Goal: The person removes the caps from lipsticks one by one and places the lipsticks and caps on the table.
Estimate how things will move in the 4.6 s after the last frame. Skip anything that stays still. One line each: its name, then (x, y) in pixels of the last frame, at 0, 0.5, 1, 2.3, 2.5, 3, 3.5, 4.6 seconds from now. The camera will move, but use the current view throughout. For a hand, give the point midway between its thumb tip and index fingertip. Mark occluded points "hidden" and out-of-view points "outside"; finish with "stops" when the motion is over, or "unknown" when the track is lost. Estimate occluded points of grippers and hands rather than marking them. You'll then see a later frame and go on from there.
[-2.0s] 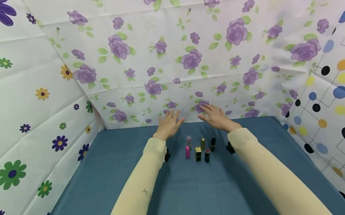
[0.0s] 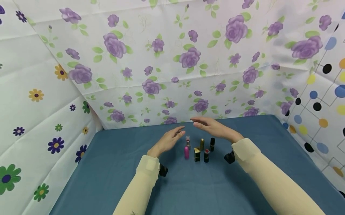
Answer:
metallic lipstick tube: (188, 145) (188, 145) (188, 145) (188, 145) (188, 141) (187, 142) (185, 140) (186, 127)
clear lipstick cap: (188, 139) (188, 139) (188, 139) (188, 140) (188, 136) (185, 137) (183, 134) (183, 123)
left hand: (183, 128) (184, 131) (184, 134) (187, 138) (187, 139) (185, 137) (183, 132) (183, 121)
right hand: (190, 121) (187, 122) (185, 126) (183, 130) stops

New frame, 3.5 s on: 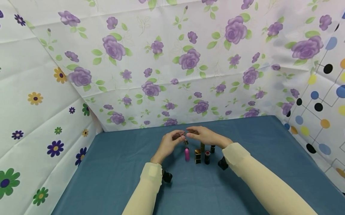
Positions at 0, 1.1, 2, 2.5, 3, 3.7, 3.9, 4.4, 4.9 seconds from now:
metallic lipstick tube: (185, 142) (186, 129) (185, 124) (184, 128) (185, 128) (184, 129) (183, 127) (176, 128) (166, 139)
clear lipstick cap: (183, 136) (183, 125) (184, 119) (183, 121) (183, 120) (175, 119) (173, 120) (162, 130) (154, 142)
left hand: (183, 133) (183, 122) (182, 111) (183, 112) (182, 113) (171, 108) (170, 110) (163, 123) (155, 137)
right hand: (184, 131) (183, 132) (181, 125) (180, 127) (180, 127) (180, 133) (180, 130) (172, 130) (162, 140)

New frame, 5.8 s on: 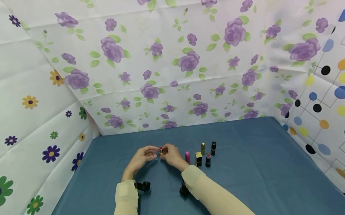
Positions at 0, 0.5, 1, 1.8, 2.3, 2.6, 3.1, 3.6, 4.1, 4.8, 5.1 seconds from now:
pink lipstick tube: (188, 161) (188, 161) (188, 161) (188, 161) (188, 161) (188, 161) (188, 161) (188, 161) (189, 162) (188, 159) (188, 154)
pink lipstick cap: (188, 155) (188, 155) (188, 155) (188, 155) (188, 155) (188, 155) (188, 155) (188, 156) (188, 155) (187, 150) (185, 143)
left hand: (156, 150) (156, 151) (156, 149) (159, 139) (171, 141) (179, 144) (186, 148) (188, 151) (188, 152) (186, 147) (184, 140)
right hand: (159, 152) (159, 154) (158, 152) (167, 142) (184, 141) (189, 140) (194, 137) (193, 138) stops

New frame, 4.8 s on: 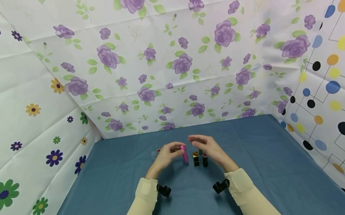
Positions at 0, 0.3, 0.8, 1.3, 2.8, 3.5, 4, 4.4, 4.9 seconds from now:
pink lipstick tube: (185, 159) (184, 153) (183, 144) (183, 140) (183, 138) (183, 139) (183, 140) (183, 140) (185, 138)
pink lipstick cap: (183, 150) (181, 143) (179, 133) (180, 130) (182, 127) (180, 129) (180, 130) (175, 127) (172, 126)
left hand: (183, 147) (180, 140) (178, 129) (179, 126) (180, 122) (179, 123) (178, 125) (173, 122) (170, 121)
right hand: (188, 138) (187, 138) (183, 139) (182, 136) (179, 133) (178, 136) (180, 137) stops

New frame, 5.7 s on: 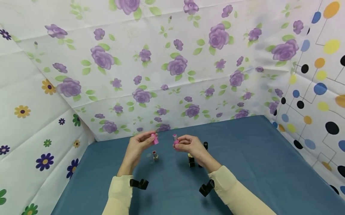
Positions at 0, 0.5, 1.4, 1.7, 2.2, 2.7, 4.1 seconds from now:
pink lipstick tube: (176, 141) (168, 148) (161, 160) (159, 162) (156, 165) stops
pink lipstick cap: (155, 139) (150, 146) (148, 163) (148, 166) stops
left hand: (154, 133) (150, 141) (149, 157) (150, 161) (149, 162) (150, 164) (148, 150)
right hand: (174, 142) (166, 149) (159, 160) (158, 163) (154, 165) (153, 165) (157, 153)

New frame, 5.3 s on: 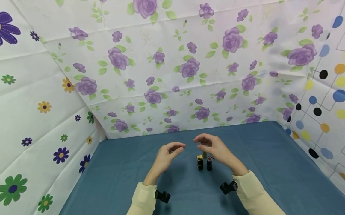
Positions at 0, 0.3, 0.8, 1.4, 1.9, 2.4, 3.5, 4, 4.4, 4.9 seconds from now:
square black and gold lipstick: (200, 162) (200, 162) (200, 162) (200, 163) (199, 162) (196, 157) (192, 143) (190, 141) (188, 142) (186, 145)
left hand: (182, 146) (187, 148) (197, 152) (201, 157) (198, 154) (195, 149) (190, 132) (189, 129) (186, 129) (184, 132)
right hand: (193, 142) (196, 143) (199, 143) (202, 143) (202, 144) (199, 145) (190, 141) (187, 139) (185, 141) (184, 144)

